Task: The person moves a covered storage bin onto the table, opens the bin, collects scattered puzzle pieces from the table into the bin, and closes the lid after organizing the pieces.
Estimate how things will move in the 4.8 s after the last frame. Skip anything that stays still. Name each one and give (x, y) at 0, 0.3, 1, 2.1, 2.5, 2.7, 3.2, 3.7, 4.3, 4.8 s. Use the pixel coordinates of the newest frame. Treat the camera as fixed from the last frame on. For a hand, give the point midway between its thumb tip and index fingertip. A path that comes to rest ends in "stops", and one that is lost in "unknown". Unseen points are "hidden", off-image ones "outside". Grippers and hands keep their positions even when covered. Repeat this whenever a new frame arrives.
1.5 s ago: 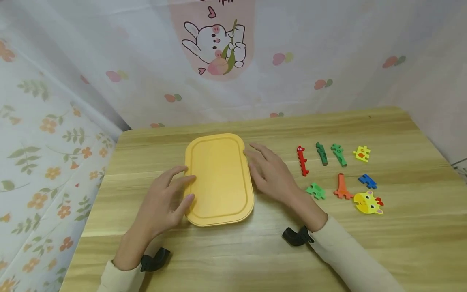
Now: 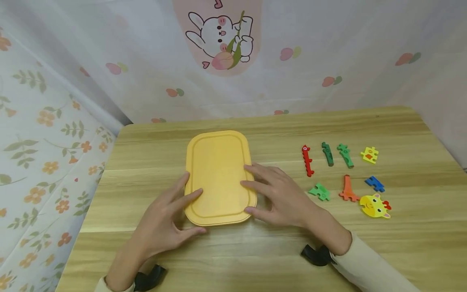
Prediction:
left hand: (205, 213) (206, 215) (207, 215) (206, 211) (206, 211) (207, 209) (179, 176) (190, 172) (192, 172) (187, 173)
right hand: (245, 198) (247, 206) (247, 205) (254, 171) (253, 171) (253, 171) (254, 170) (254, 169) (257, 165) (254, 171)

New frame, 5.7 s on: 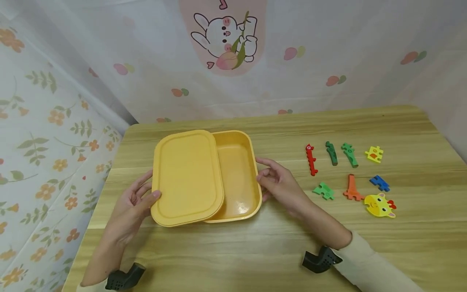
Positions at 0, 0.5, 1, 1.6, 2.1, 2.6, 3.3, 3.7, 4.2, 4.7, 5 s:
yellow plastic bin lid: (187, 177) (174, 183) (162, 185) (161, 192) stops
left hand: (159, 182) (145, 189) (134, 192) (134, 196) (135, 197) (135, 198) (133, 201) (131, 199) (158, 177) (190, 170) (194, 172)

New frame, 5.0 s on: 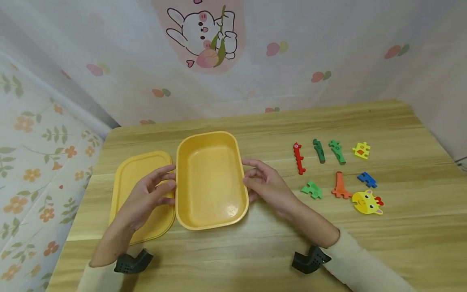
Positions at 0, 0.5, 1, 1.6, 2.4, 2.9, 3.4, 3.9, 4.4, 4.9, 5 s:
small light green puzzle piece: (312, 190) (312, 190) (312, 190) (312, 190) (312, 190) (311, 191) (309, 194) (308, 193) (300, 189) (293, 186) (291, 184)
right hand: (244, 172) (244, 172) (260, 177) (283, 198) (307, 199) (308, 198) (308, 196) (307, 193) (300, 189) (295, 184) (293, 181)

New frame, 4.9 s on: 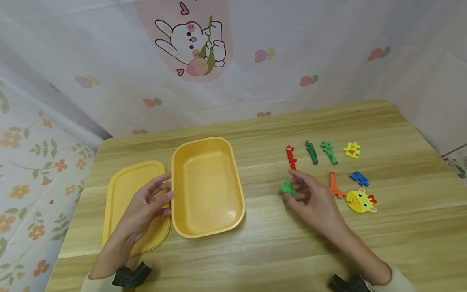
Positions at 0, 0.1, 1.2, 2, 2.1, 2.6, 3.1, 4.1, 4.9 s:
small light green puzzle piece: (287, 188) (285, 187) (266, 173) (249, 165) (245, 167) (239, 168) (230, 171) (221, 182) (219, 187)
right hand: (290, 186) (287, 183) (267, 174) (250, 165) (247, 167) (240, 168) (230, 171) (219, 185) (218, 188)

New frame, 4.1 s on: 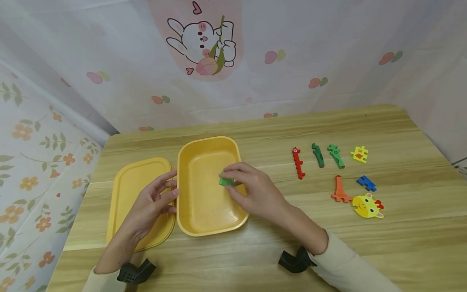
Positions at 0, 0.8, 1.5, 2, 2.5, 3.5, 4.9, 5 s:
small light green puzzle piece: (227, 182) (225, 186) (226, 197) stops
right hand: (225, 185) (224, 188) (227, 183) (236, 176) (263, 159) (264, 161) (291, 156) (290, 158)

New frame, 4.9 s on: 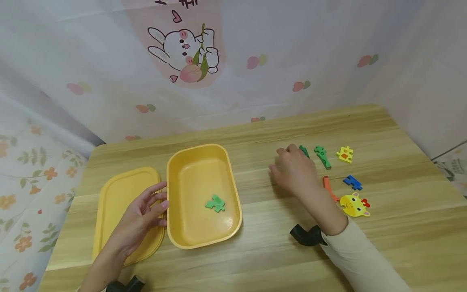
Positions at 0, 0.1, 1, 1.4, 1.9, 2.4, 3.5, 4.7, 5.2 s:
long red puzzle piece: hidden hidden (281, 157) (280, 159) (274, 157) (266, 156) (257, 165) (246, 168) (239, 171)
right hand: (279, 159) (278, 161) (289, 165) (287, 164) (276, 155) (268, 155) (256, 158) (247, 159) (240, 162)

